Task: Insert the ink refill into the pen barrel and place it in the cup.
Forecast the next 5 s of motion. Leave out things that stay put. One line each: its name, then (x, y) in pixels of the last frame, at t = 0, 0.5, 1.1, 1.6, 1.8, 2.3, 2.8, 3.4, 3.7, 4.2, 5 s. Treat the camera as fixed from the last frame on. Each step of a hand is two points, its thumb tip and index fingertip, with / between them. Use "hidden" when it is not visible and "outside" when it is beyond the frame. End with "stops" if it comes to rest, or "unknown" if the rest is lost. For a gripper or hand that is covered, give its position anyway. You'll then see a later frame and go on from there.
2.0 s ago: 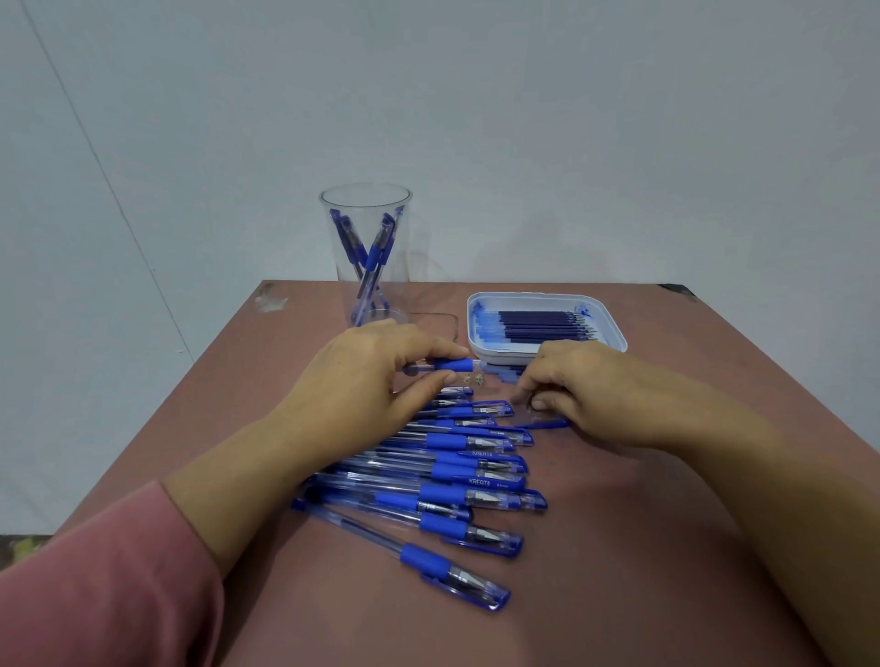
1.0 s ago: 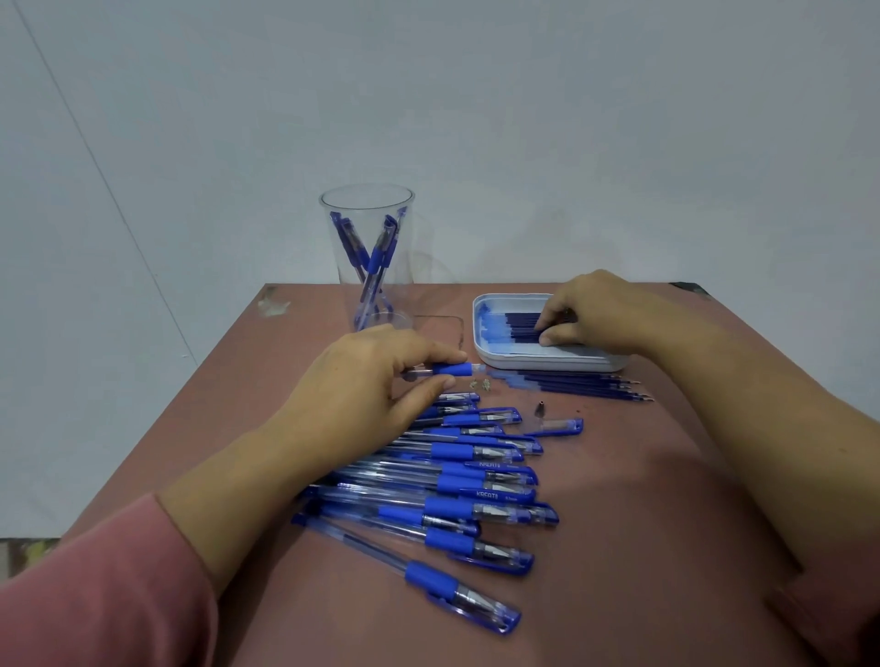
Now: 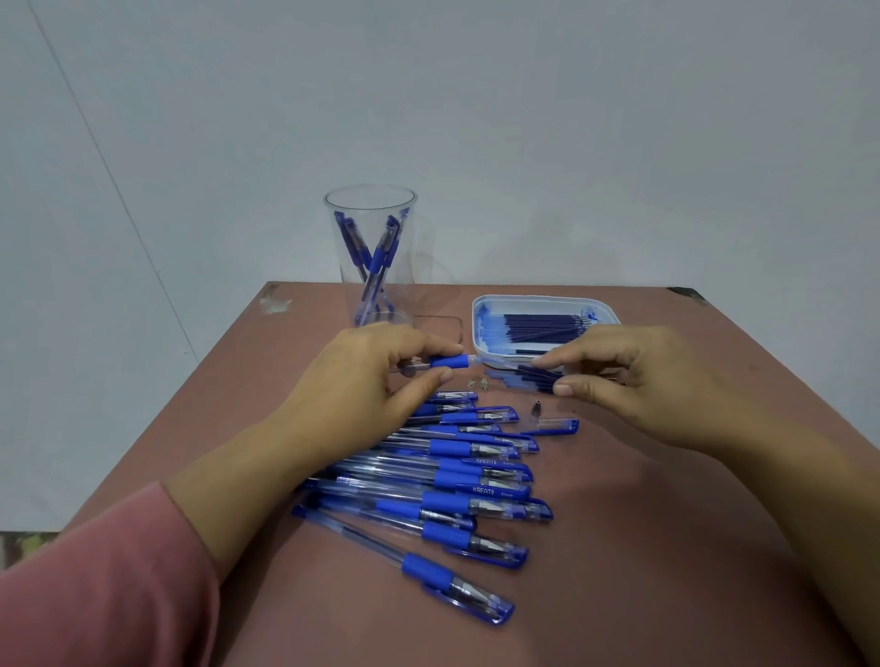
blue ink refill: (542, 360) (540, 362) (515, 380) (498, 368) (474, 370) (439, 370) hidden hidden hidden hidden hidden
small metal pen tip cone: (536, 410) (536, 410) (536, 410) (536, 410) (536, 410) (536, 410) (535, 407) (513, 369) (523, 362) (495, 373) (498, 372)
left hand: (447, 372)/(464, 344) (450, 365)/(463, 338) (463, 383)/(476, 359) (457, 376)/(473, 350) (461, 376)/(475, 350) (460, 377)/(476, 349) (461, 378)/(476, 349) (461, 376)/(476, 351) (459, 372)/(476, 346) (467, 381)/(484, 354) (466, 378)/(482, 351)
right hand: (553, 385)/(536, 361) (552, 376)/(538, 353) (525, 388)/(500, 362) (524, 382)/(508, 344) (525, 376)/(516, 367) (524, 369)/(502, 352) (527, 407)/(508, 394) (512, 380)/(511, 365) (522, 373)/(520, 359) (495, 372)/(487, 371) (495, 385)/(488, 343)

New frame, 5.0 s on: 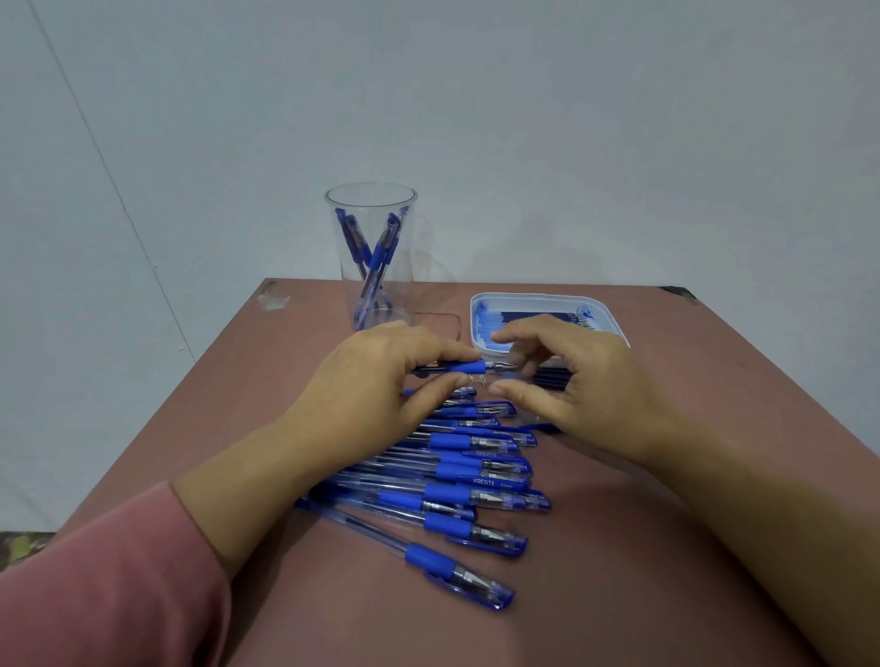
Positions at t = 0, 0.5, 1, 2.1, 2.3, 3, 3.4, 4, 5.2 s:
clear pen barrel with blue grip: (422, 369) (424, 372) (428, 375) (432, 377) (432, 375) (470, 207) (404, 197) hidden hidden
clear pen cap with blue clip: (545, 426) (545, 426) (545, 426) (512, 372) (511, 370) (553, 183) (444, 152) hidden hidden
second clear pen barrel with blue grip: hidden hidden hidden hidden hidden (391, 396) (391, 396) (391, 396) (450, 357)
second clear pen cap with blue clip: hidden hidden hidden hidden hidden (455, 392) (455, 392) (455, 392) (527, 348)
left hand: (466, 373)/(482, 347) (469, 376)/(485, 351) (469, 378)/(485, 351) (473, 377)/(486, 354) (476, 376)/(488, 351) (459, 440)/(433, 371) (463, 440)/(435, 368) (460, 442)/(437, 371) (483, 358)/(495, 334)
right hand: (494, 379)/(488, 338) (498, 366)/(489, 358) (503, 377)/(498, 365) (496, 377)/(491, 361) (492, 374)/(489, 362) (532, 183)/(533, 182) (434, 159)/(461, 141) (479, 377)/(482, 368) (528, 355)/(522, 342)

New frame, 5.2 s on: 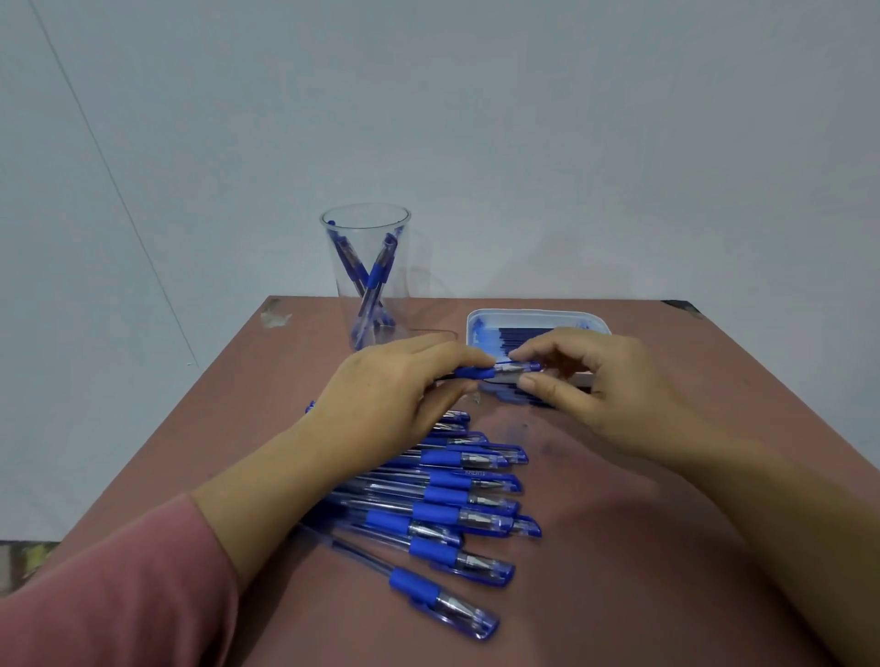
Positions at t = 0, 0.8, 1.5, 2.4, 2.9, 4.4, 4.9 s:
second clear pen barrel with blue grip: (440, 375) (424, 385) (416, 396) (417, 398) (412, 391) (412, 386) (405, 379)
second clear pen cap with blue clip: (516, 367) (501, 377) (523, 417) (517, 437) stops
second small metal pen tip cone: (506, 369) (489, 378) (490, 395) (488, 394) (482, 387) (478, 387) (499, 377)
left hand: (472, 377)/(485, 353) (471, 386)/(483, 365) (462, 402)/(480, 372) (464, 408)/(486, 378) (456, 401)/(476, 370) (455, 396)/(469, 364) (448, 388)/(460, 360)
right hand: (518, 375)/(511, 361) (500, 380)/(490, 370) (529, 426)/(524, 413) (485, 391)/(479, 380) (486, 384)/(484, 375) (472, 390)/(473, 377) (493, 379)/(490, 368)

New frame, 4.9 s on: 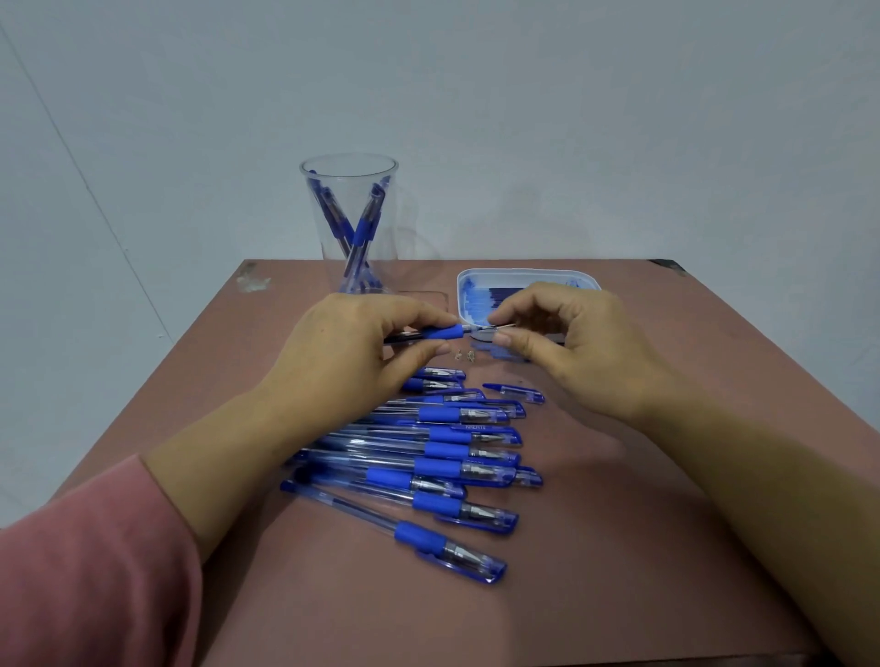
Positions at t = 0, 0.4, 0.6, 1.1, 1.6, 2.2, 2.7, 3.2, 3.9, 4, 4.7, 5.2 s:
second clear pen barrel with blue grip: (401, 337) (397, 335) (397, 335) (406, 341) (406, 341) (392, 329) (393, 329) (392, 326) (395, 332) (394, 331) (391, 321) (386, 317)
second small metal pen tip cone: (502, 329) (503, 373) stops
used blue ink refill: (429, 333) (424, 332) (423, 332) (437, 338) (510, 333) (560, 313) (543, 350) (547, 348) (547, 348) (547, 348) hidden hidden
left hand: (448, 343)/(458, 316) (438, 341)/(449, 315) (438, 342)/(450, 317) (444, 349)/(459, 318) (441, 350)/(459, 321) (437, 333)/(443, 306) (436, 333)/(443, 305) (437, 330)/(445, 301) (440, 335)/(445, 308) (442, 334)/(447, 306) (430, 326)/(439, 298) (432, 318)/(442, 291)
right hand: (492, 334)/(491, 322) (503, 365)/(473, 374) (510, 357)/(477, 363) (479, 340)/(480, 339) (524, 334)/(509, 330) (553, 316)/(532, 309) (539, 364)/(518, 350) (535, 314)/(525, 302) (528, 315)/(529, 309) (526, 308)/(524, 298) (535, 313)/(529, 298) (531, 316)/(526, 306)

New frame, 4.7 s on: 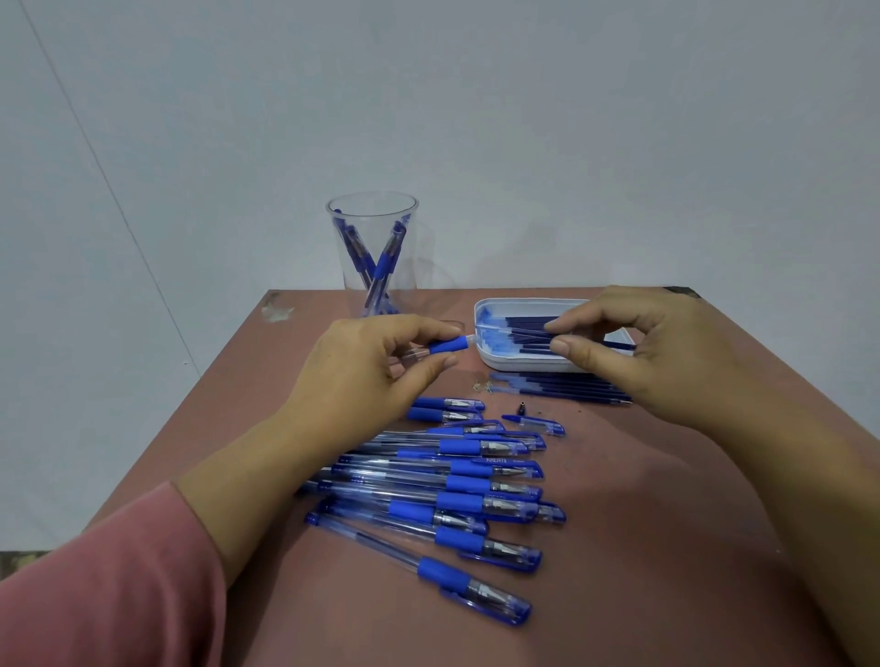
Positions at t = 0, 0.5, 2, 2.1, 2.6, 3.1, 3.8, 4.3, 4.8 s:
second clear pen barrel with blue grip: (413, 353) (408, 350) (423, 371) stops
second small metal pen tip cone: (521, 410) (521, 410) (521, 410) (521, 410) (521, 410) (520, 410) (507, 359) stops
second blue ink refill: (557, 337) (553, 343) (519, 361) (513, 356) (455, 369) (441, 365) hidden hidden hidden
left hand: (450, 359)/(458, 332) (453, 351)/(462, 324) (465, 379)/(480, 352) (464, 373)/(476, 346) stops
right hand: (554, 346)/(548, 332) (550, 349)/(545, 340) (515, 378)/(503, 349) (536, 368)/(529, 343) (512, 376)/(505, 368) (517, 404)/(495, 399) (512, 368)/(509, 353) stops

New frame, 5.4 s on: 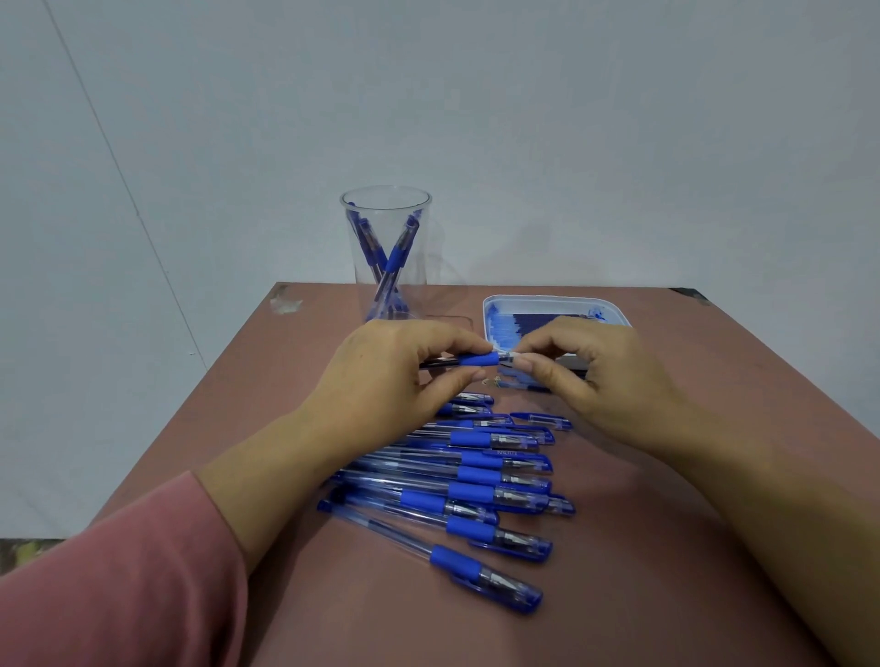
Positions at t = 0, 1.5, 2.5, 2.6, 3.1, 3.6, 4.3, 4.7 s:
second clear pen barrel with blue grip: (437, 362) (433, 358) (442, 370) (443, 368) (445, 372) (511, 318) (418, 188) hidden
second clear pen cap with blue clip: (545, 419) (545, 419) (528, 365) (524, 364) (521, 367) (581, 293) (465, 148) hidden
left hand: (480, 368)/(491, 341) (476, 366)/(487, 338) (479, 377)/(495, 350) (482, 378)/(496, 347) (491, 377)/(498, 348) (468, 408)/(444, 323) (480, 454)/(466, 376) (480, 454)/(466, 376)
right hand: (514, 361)/(510, 352) (542, 402)/(535, 375) (533, 377)/(524, 359) (524, 371)/(517, 357) (521, 369)/(511, 354) (557, 298)/(559, 285) (452, 159)/(467, 135) (474, 231)/(467, 220)

